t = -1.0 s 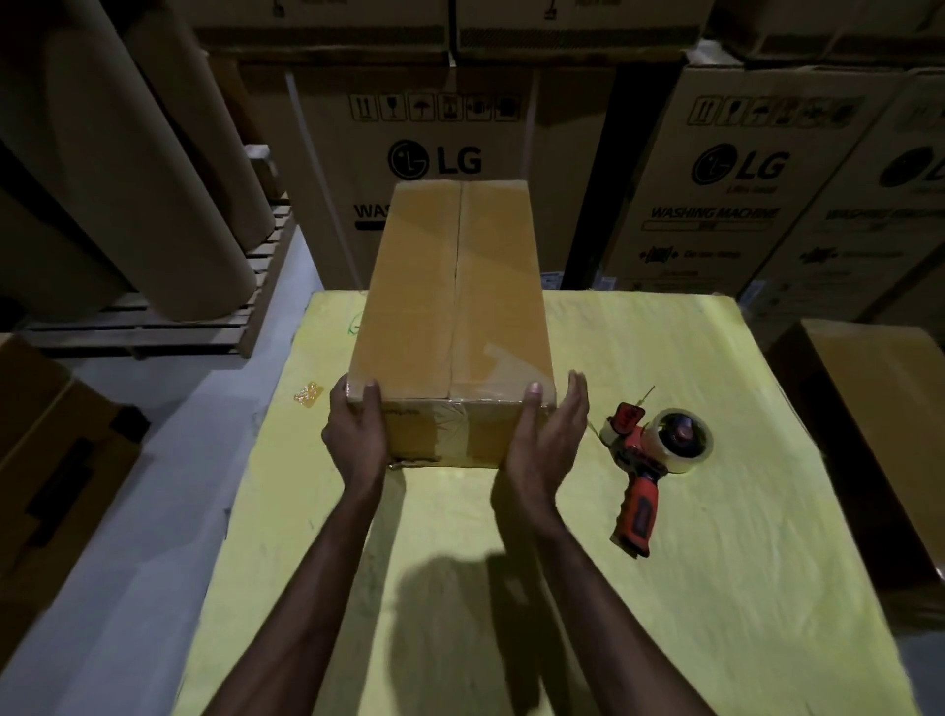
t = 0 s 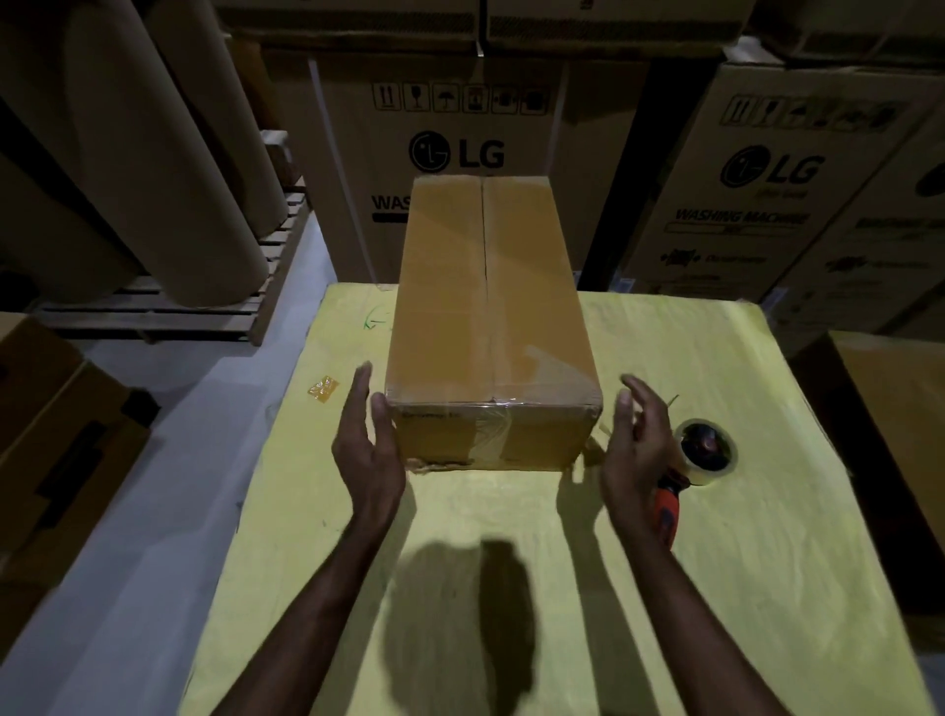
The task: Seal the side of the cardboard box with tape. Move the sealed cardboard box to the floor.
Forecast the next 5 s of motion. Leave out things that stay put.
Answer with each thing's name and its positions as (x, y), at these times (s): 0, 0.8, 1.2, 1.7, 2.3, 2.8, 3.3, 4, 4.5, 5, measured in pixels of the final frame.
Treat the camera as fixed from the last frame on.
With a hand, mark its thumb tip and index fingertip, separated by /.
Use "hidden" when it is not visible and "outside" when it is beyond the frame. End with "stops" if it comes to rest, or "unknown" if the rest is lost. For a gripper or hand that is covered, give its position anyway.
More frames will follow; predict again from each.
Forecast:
long brown taped cardboard box: (490, 313) (490, 313) (490, 313) (490, 313) (490, 313) (490, 313) (490, 313) (492, 291) (909, 259) outside
left hand: (380, 393)/(373, 368) (490, 416)/(478, 403) (411, 411)/(361, 395) (392, 412)/(416, 372) (426, 422)/(429, 338) (435, 429)/(419, 338) (394, 313)/(404, 345) (425, 349)/(416, 353) (753, 407)/(689, 370) outside
right hand: (624, 392)/(624, 377) (499, 415)/(521, 394) (573, 407)/(600, 383) (594, 426)/(587, 375) (581, 434)/(564, 351) (553, 442)/(588, 340) (555, 310)/(571, 318) (547, 366)/(553, 352) outside outside

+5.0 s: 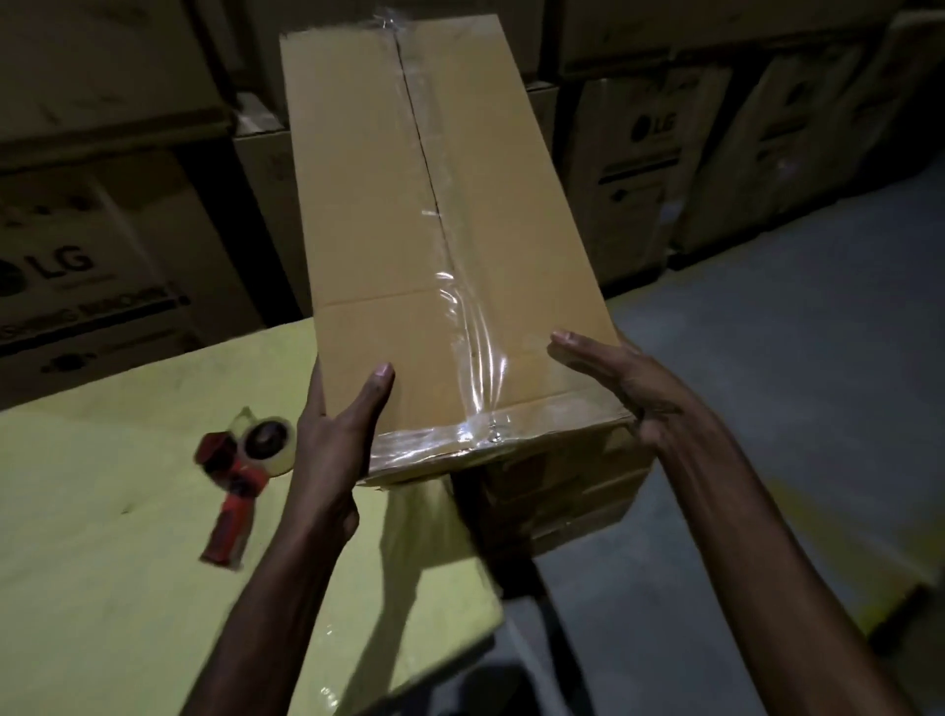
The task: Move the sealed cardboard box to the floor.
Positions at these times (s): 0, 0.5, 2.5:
long brown taped cardboard box: (443, 258) (670, 195) (608, 329)
left hand: (388, 365)/(358, 342) (630, 255)/(600, 254) (617, 385)/(575, 379)
right hand: (556, 337)/(545, 328) (767, 219)/(742, 237) (650, 359)/(653, 332)

